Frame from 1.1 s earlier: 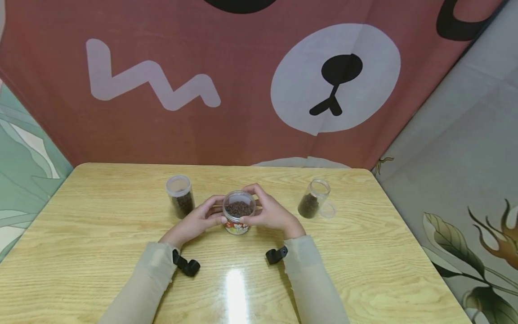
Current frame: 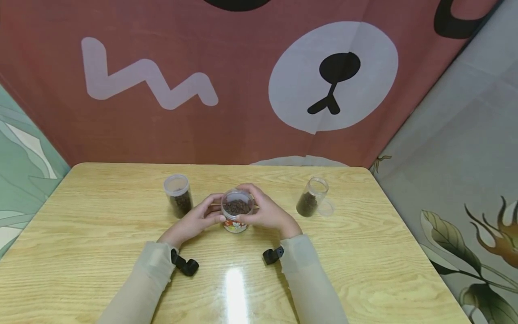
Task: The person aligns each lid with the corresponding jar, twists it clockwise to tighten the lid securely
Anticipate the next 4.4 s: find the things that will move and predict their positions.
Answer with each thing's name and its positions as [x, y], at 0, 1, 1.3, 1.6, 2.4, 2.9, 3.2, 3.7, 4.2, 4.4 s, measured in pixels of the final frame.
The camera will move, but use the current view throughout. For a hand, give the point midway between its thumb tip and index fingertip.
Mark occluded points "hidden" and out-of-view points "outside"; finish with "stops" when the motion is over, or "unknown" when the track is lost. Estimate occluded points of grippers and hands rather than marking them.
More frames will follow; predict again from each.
wide clear jar with red label: [236, 216] [236, 217] [235, 217] [236, 217] [235, 215] [232, 207] [231, 204] stops
wide clear lid: [237, 202] [238, 203] [237, 204] [237, 204] [237, 202] [233, 195] [232, 192] stops
left hand: [229, 207] [229, 208] [229, 208] [229, 208] [228, 206] [224, 198] [222, 195] [221, 193] [220, 189] [222, 189]
right hand: [237, 202] [238, 203] [244, 202] [246, 208] [244, 208] [242, 200] [241, 198] [241, 196] [245, 190] [250, 185]

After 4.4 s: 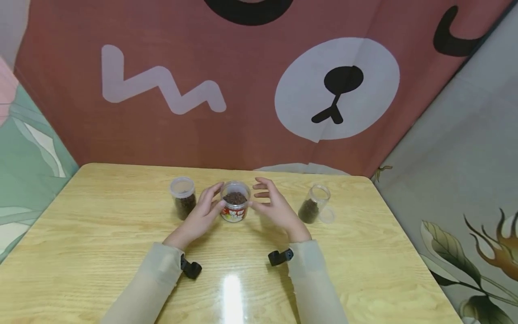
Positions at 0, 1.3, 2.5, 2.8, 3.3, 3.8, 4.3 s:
left hand: [226, 192] [280, 188] [302, 196] [307, 194] [315, 196] stops
right hand: [254, 189] [337, 172] [328, 209] stops

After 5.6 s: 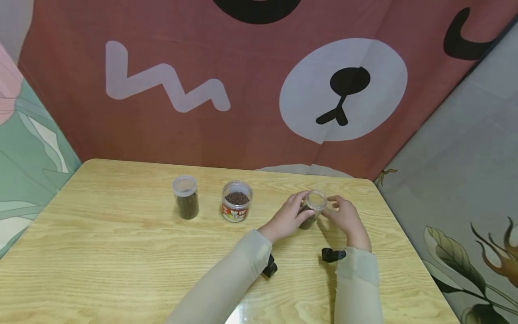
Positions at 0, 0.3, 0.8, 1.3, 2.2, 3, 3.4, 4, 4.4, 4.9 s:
tall clear jar with dark contents: [311, 211] [310, 212] [306, 215] [304, 218] [294, 222] [291, 225] [288, 226] [284, 226] stops
small translucent lid: [333, 207] [332, 204] [329, 200] [328, 197] [324, 196] [320, 196] [318, 195] [314, 195] [310, 196] [308, 198]
left hand: [314, 200] [314, 202] [309, 205] [307, 207] [297, 211] [293, 214] [291, 215] [287, 216] stops
right hand: [327, 204] [330, 202] [329, 197] [329, 195] [325, 196] [321, 196] [320, 198] [315, 198] [309, 196] [305, 199]

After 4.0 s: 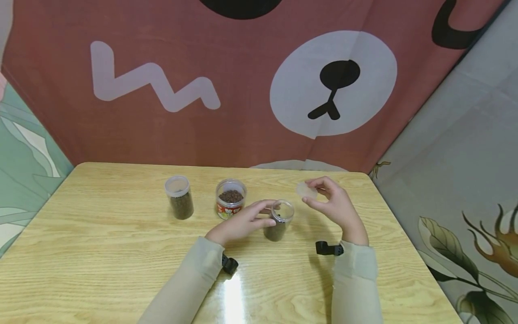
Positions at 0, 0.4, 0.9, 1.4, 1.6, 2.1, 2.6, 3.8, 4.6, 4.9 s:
small translucent lid: [307, 191] [303, 192] [301, 194] [295, 199] [292, 202] [285, 207] stops
right hand: [308, 193] [302, 192] [299, 195] [295, 202] [292, 204] [284, 209] [281, 211] [280, 214] [285, 207] [288, 208]

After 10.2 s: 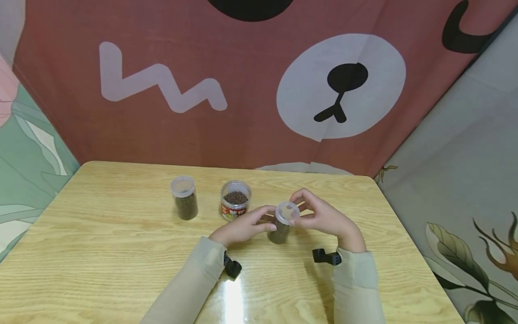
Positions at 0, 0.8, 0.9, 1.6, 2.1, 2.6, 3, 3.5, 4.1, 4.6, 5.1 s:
tall clear jar with dark contents: [282, 225] [282, 225] [282, 225] [282, 224] [282, 225] [282, 225] [282, 225] [281, 221] [281, 216] [280, 210] [280, 205]
small translucent lid: [287, 212] [287, 213] [287, 212] [287, 212] [287, 211] [287, 212] [287, 212] [286, 208] [286, 202] [285, 196] [285, 192]
right hand: [291, 213] [292, 212] [291, 213] [292, 215] [292, 214] [293, 215] [292, 214] [292, 211] [289, 205] [289, 201] [287, 197]

